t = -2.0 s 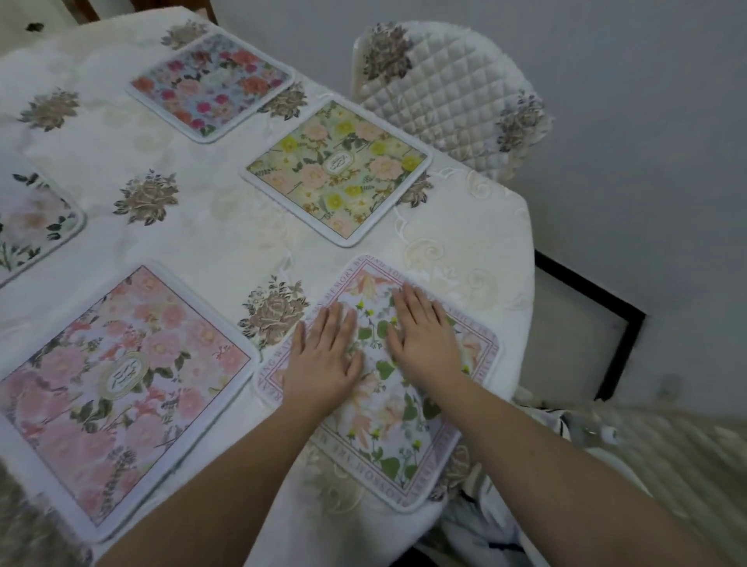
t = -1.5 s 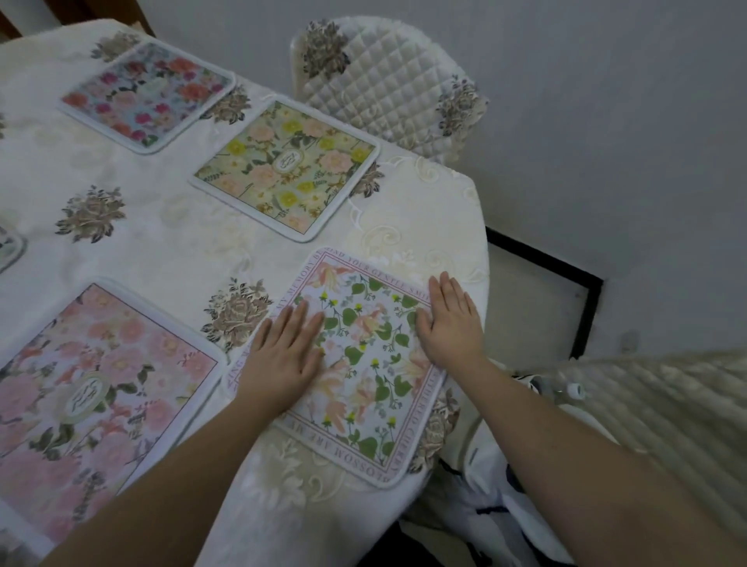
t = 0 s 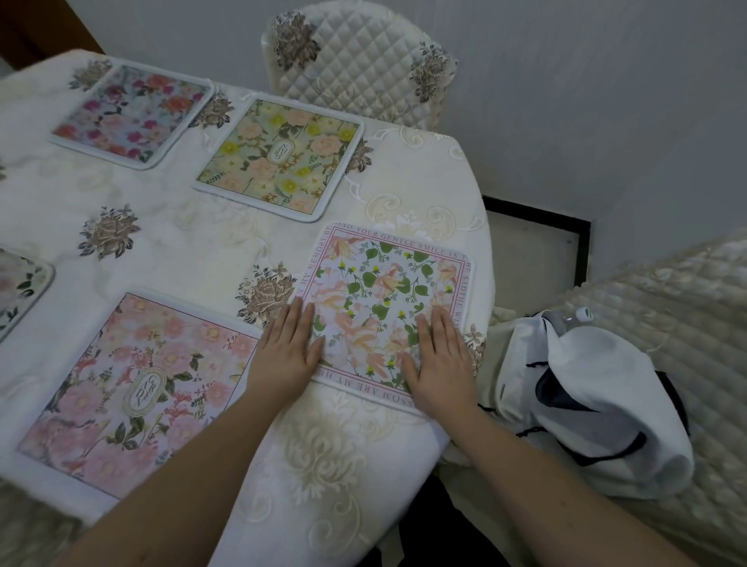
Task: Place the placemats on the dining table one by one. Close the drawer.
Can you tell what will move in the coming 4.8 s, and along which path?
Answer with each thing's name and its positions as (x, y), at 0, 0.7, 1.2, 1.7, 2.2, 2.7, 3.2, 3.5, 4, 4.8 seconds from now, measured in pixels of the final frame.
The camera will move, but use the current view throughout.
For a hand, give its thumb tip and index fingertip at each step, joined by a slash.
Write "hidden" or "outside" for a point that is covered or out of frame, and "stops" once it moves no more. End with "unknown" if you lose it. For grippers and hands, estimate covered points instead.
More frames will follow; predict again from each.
pink-bordered placemat with green leaves: (381, 313) (378, 310) (372, 299) (372, 299) (372, 299) (372, 299) (372, 299) (372, 299) (372, 299) hidden
left hand: (318, 337)/(305, 302) (310, 393)/(309, 353) (326, 436)/(325, 387) (389, 557)/(402, 484) outside outside outside outside outside unknown
right hand: (406, 351)/(425, 314) (359, 420)/(371, 379) (440, 475)/(467, 433) outside outside outside outside outside outside unknown

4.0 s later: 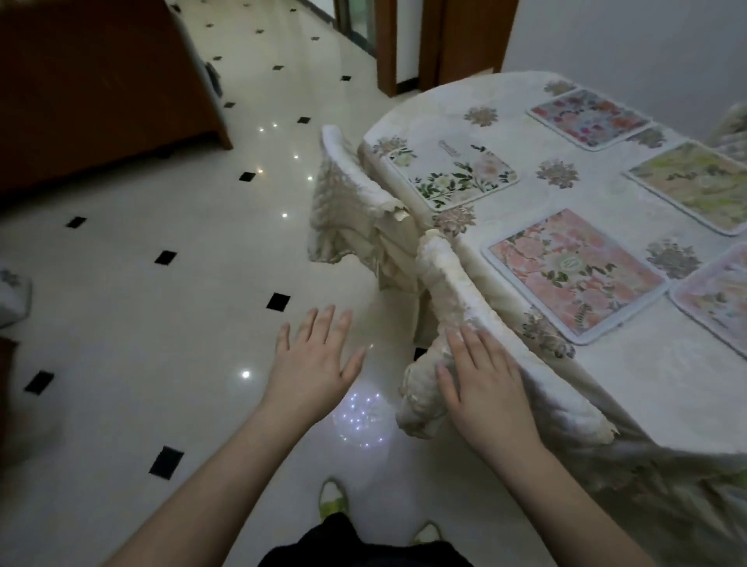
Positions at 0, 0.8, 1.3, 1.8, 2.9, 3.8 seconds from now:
left hand: (359, 348)/(344, 307) outside outside outside outside outside
right hand: (442, 364)/(451, 328) (71, 339)/(80, 301) outside outside outside outside

